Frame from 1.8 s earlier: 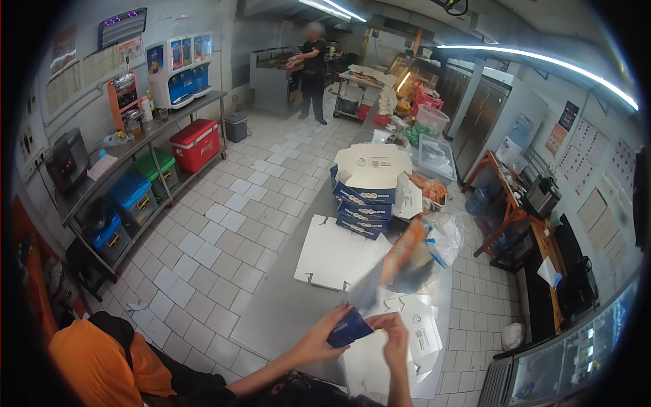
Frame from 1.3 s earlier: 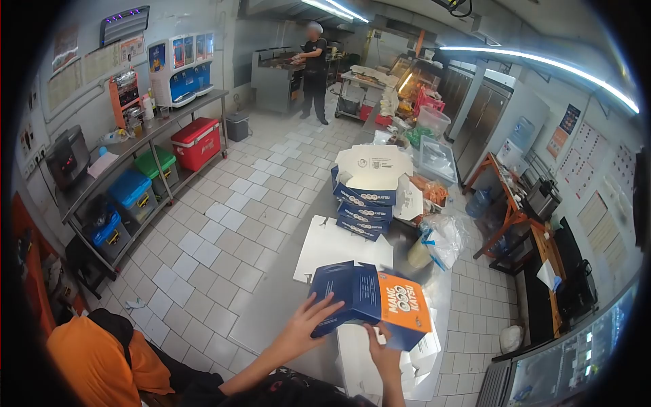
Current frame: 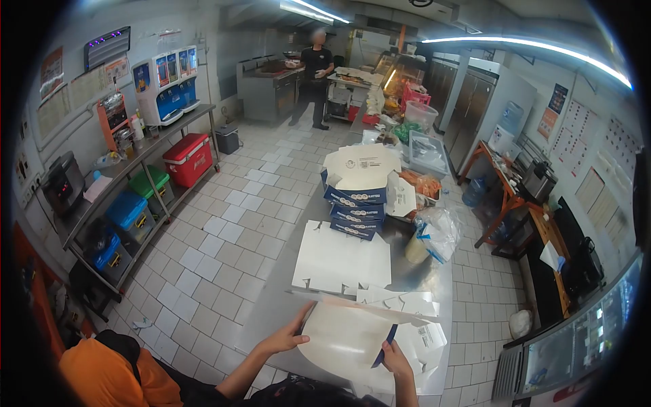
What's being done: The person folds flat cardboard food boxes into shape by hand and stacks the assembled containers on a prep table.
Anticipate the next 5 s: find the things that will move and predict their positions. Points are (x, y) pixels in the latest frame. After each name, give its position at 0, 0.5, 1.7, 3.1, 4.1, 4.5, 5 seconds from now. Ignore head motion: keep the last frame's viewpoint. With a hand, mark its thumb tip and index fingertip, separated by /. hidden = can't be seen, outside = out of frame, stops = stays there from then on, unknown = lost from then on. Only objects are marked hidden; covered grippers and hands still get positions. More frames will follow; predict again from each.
blue and orange cardboard food box: (348, 334) (360, 328) (343, 323) (351, 299) (354, 308) (360, 303) (344, 280)
left hand: (312, 339)/(312, 302) (335, 342)/(322, 303) (342, 340)/(333, 328) (339, 291)/(347, 284) (346, 308)/(345, 304) (345, 307)/(337, 305) (348, 293)/(344, 283)
right hand: (379, 341)/(374, 340) (378, 341)/(383, 335) (370, 330)/(386, 317) (357, 342)/(365, 318) (374, 338)/(392, 322) (380, 342)/(402, 328) (361, 299)/(373, 285)

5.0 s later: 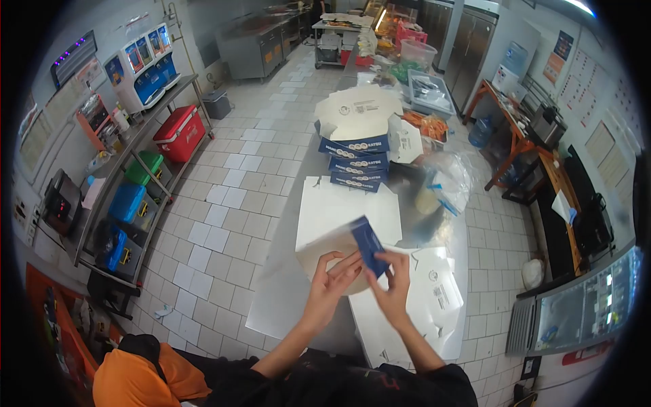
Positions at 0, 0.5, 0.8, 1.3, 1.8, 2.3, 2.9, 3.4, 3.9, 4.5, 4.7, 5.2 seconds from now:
blue and orange cardboard food box: (346, 254) (361, 80) (354, 108) stops
blue and orange cardboard food box: (412, 305) (412, 305) (412, 305) (397, 304) (402, 280) (374, 287) (341, 268) (370, 285) (400, 288) (405, 284) (403, 287) (368, 289)
left hand: (350, 270)/(346, 257) (287, 298)/(289, 293) (266, 296)/(270, 293) (300, 299)/(303, 300) (338, 292)/(354, 291) (354, 312)/(356, 302) (346, 299)/(341, 298) (376, 339)/(360, 288) (365, 330)/(363, 288) (380, 339)/(374, 294) (375, 334)/(360, 285) (309, 310)/(320, 290)
right hand: (368, 273)/(380, 255) (388, 102)/(395, 106) (380, 121)/(384, 120) (356, 333)/(372, 307) (395, 336)/(391, 324) (370, 353)/(349, 340) (358, 345)/(363, 346) (372, 328)/(377, 327) (383, 322)/(392, 322) (387, 317)/(400, 307) (384, 312)/(387, 303) (397, 329)/(396, 311)

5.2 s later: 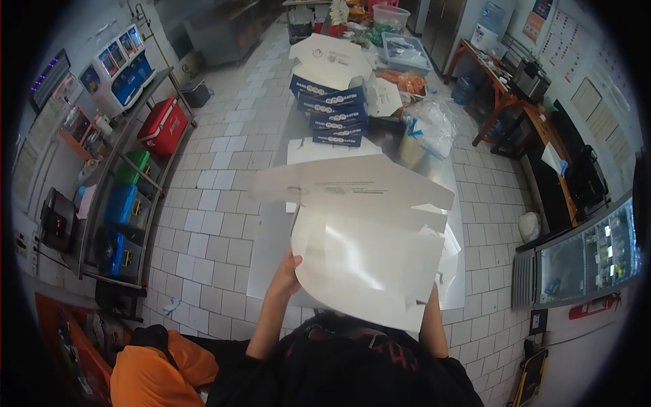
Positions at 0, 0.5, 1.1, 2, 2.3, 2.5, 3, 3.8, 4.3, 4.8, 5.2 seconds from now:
blue and orange cardboard food box: (361, 239) (366, 231) (354, 232) (334, 231) (338, 226) (342, 220) (340, 224) (338, 223) (321, 225) (321, 101) (333, 57)
left hand: (301, 256)/(311, 240) (316, 256)/(303, 229) (321, 222)/(338, 221) (306, 215)/(328, 206) (327, 227)/(320, 232) (325, 233)/(314, 235) (337, 224)/(331, 227) (328, 214)/(335, 210) (319, 222)/(322, 218) (290, 221)/(290, 212) (281, 250)/(287, 247)
right hand: (393, 271)/(390, 254) (384, 267)/(382, 262) (344, 293)/(354, 259) (358, 267)/(379, 238) (367, 262)/(384, 238) (384, 262)/(404, 239) (370, 257)/(381, 241) (356, 251)/(368, 230) (339, 257)/(348, 223) (371, 120)/(376, 117) (369, 76)/(378, 77)

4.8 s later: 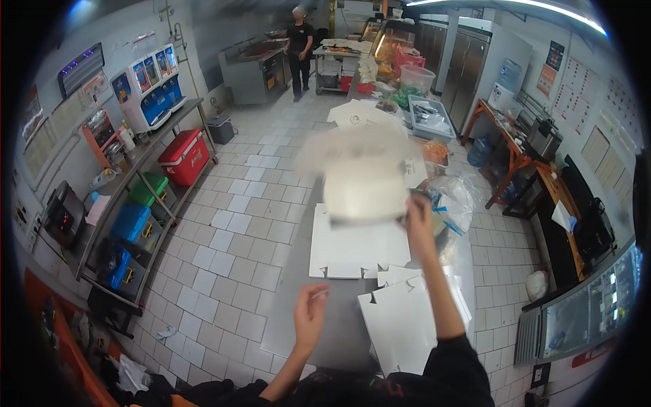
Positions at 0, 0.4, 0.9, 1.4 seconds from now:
blue and orange cardboard food box: (361, 178) (370, 128) stops
blue and orange cardboard food box: (409, 324) (409, 324) (422, 316) (431, 323)
left hand: (326, 296)/(326, 286) (308, 316)/(314, 314) (335, 319)/(339, 320) (357, 322)/(365, 324)
right hand: (407, 203)/(411, 198) (404, 151)/(411, 152) (379, 354)/(392, 332) (409, 340)/(407, 343)

